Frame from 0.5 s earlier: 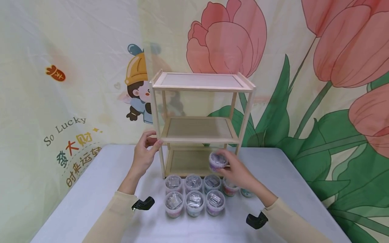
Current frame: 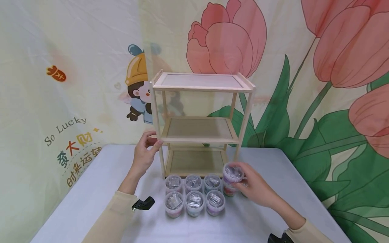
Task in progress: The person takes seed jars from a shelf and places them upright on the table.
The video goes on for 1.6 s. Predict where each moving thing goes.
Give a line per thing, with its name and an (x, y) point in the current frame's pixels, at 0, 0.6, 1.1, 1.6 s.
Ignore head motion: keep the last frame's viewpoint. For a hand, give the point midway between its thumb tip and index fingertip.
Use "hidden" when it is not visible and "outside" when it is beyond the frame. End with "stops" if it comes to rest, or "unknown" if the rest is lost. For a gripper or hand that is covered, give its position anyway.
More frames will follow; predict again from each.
small clear plastic seed jar with purple label: (233, 174) (242, 190) (241, 200) (240, 203)
right hand: (230, 175) (238, 192) (239, 201) (236, 205)

